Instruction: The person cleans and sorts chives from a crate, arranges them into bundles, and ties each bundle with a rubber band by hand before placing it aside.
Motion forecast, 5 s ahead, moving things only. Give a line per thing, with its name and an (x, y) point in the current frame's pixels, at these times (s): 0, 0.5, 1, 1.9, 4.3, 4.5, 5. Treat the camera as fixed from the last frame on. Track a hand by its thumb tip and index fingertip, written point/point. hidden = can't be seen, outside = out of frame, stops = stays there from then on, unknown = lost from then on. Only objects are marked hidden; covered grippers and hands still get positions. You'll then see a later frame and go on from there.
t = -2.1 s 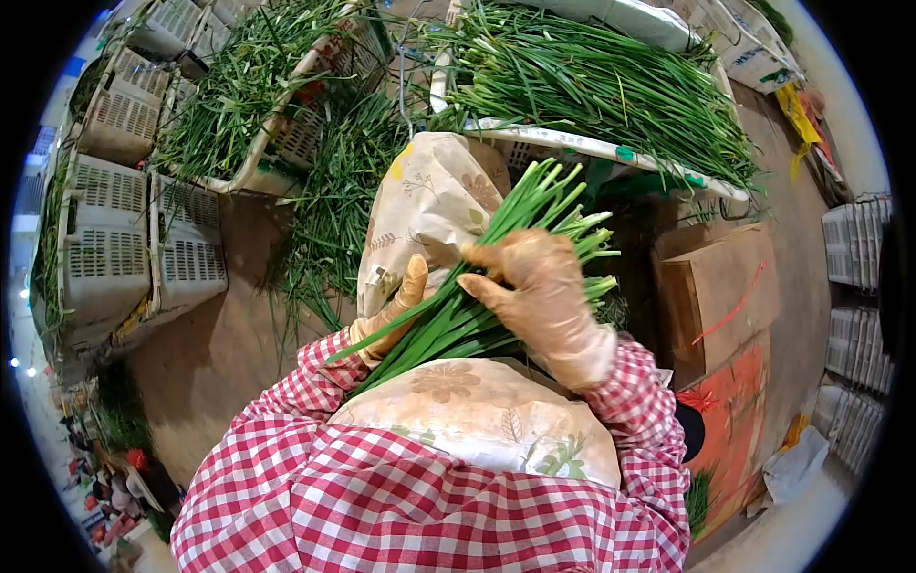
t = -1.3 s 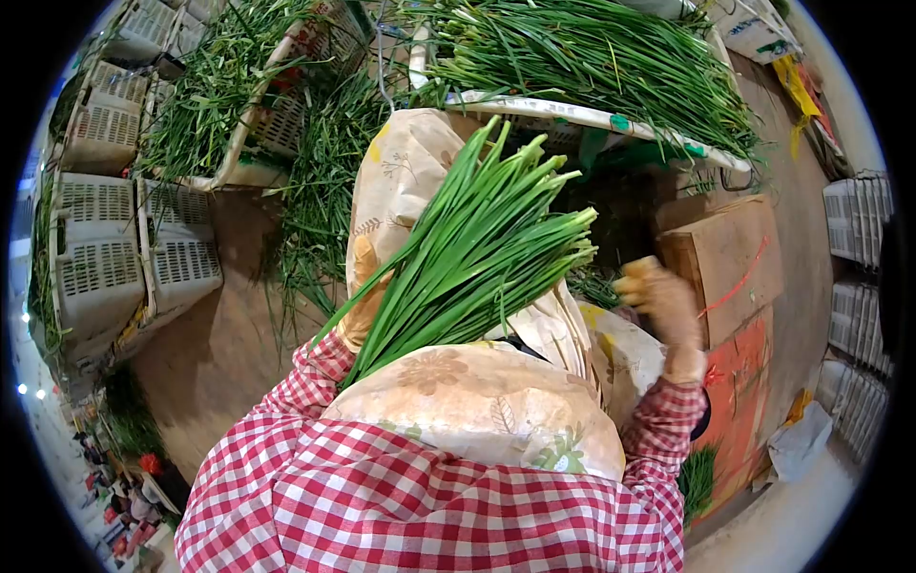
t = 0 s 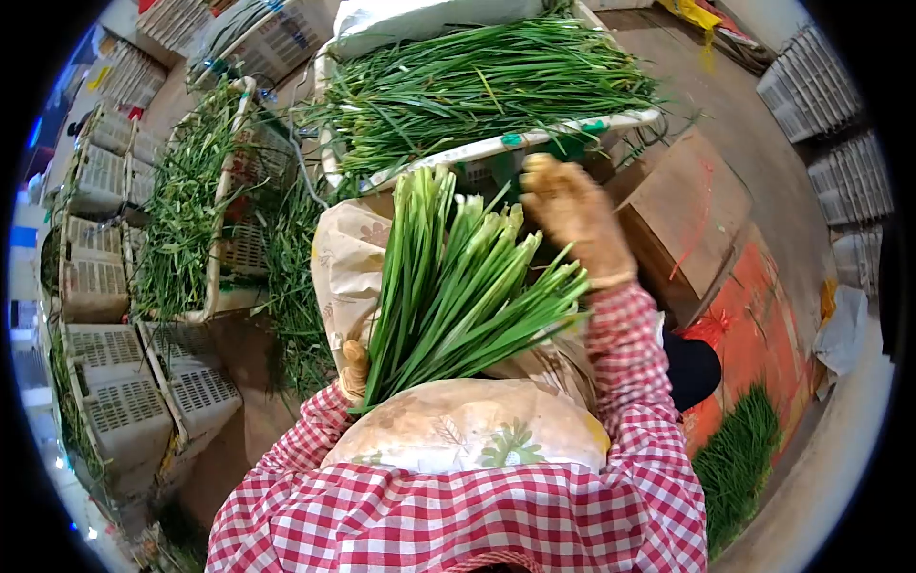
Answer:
bunch of green chives: (451, 294) (414, 292) (396, 300) (426, 303) (425, 308) stops
single chive leaf: hidden hidden hidden hidden (502, 177) (536, 209) (555, 235)
left hand: (345, 346)/(385, 305) (326, 358)/(383, 318) (321, 388)/(366, 352) (347, 395)/(378, 366) (345, 393)/(379, 365) (336, 385)/(379, 358) (337, 385)/(375, 358)
right hand: (577, 167)/(539, 163) (482, 261)/(492, 252) (585, 194)/(593, 191) (473, 201)/(488, 195) (556, 139)/(570, 150) (608, 162)/(617, 151) (586, 154)/(612, 152)

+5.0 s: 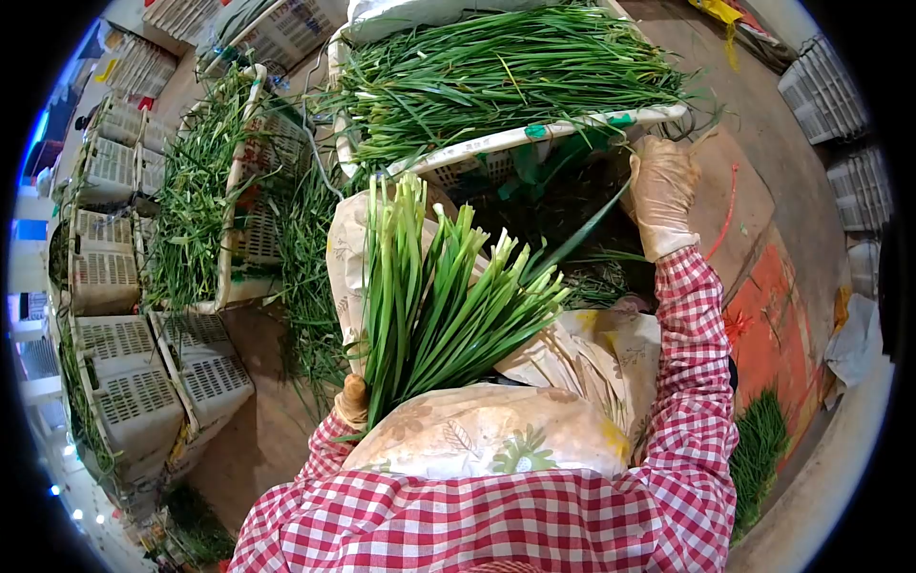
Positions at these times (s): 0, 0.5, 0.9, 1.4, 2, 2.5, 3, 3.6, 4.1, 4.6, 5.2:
bunch of green chives: (438, 304) (434, 305) (429, 304) (422, 303) (413, 302) (411, 308) (419, 305) (454, 285) (469, 285) (462, 273) (470, 289)
right hand: (614, 150)/(641, 149) (477, 254)/(502, 241) (625, 143)/(643, 160) (502, 278)/(508, 263) (529, 295)/(522, 314) (570, 263)/(562, 275) (513, 326)/(492, 290) (567, 188)/(551, 190) (548, 183)/(546, 185) (449, 354)/(452, 348) (556, 201)/(556, 211)

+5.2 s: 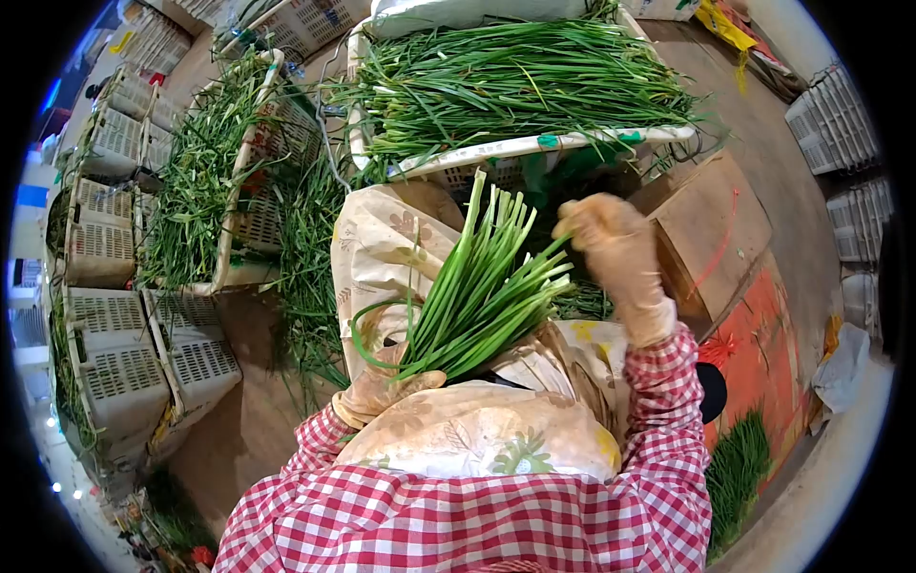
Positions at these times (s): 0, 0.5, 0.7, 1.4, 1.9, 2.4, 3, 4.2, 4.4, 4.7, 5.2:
bunch of green chives: (475, 289) (482, 303) (488, 305) (489, 305) (473, 302) (474, 304) (466, 303) (482, 294) (480, 295) (458, 298) (435, 282)
left hand: (445, 389)/(441, 327) (432, 363)/(409, 301) (437, 367)/(398, 296) (436, 371)/(440, 341) (403, 326)/(400, 304) (402, 334)/(398, 310) (397, 333)/(384, 313) (430, 367)/(435, 353) (432, 375)/(441, 361) (360, 338)/(389, 308) (391, 352)/(408, 307)
right hand: (569, 209)/(567, 220) (495, 262)/(492, 213) (495, 245)/(496, 233) (548, 279)/(556, 281) (552, 244)/(549, 229) (533, 287)/(522, 273) (538, 245)/(529, 231) (597, 202)/(600, 178) (533, 236)/(525, 237) (641, 152)/(638, 160) (563, 290)/(554, 284)

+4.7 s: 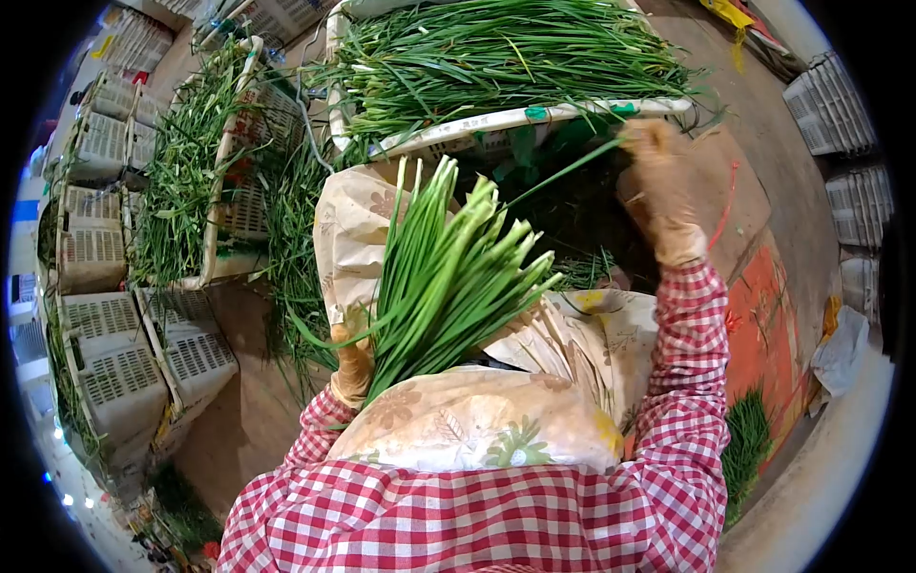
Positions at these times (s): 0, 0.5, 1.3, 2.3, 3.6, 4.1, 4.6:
bunch of green chives: (444, 279) (419, 264) (596, 119) (523, 201) (559, 233) (523, 235) (528, 241)
left hand: (343, 326)/(374, 293) (375, 339)/(393, 290) (571, 273)/(542, 190) (502, 210)/(507, 143) (586, 219)/(606, 113) (469, 192)/(506, 67) (502, 171)/(512, 61)
right hand: (634, 123)/(631, 132) (553, 268)/(544, 262) (562, 189)/(537, 159) (536, 287)/(601, 222) outside (580, 115)/(591, 89) (559, 209)/(565, 196)

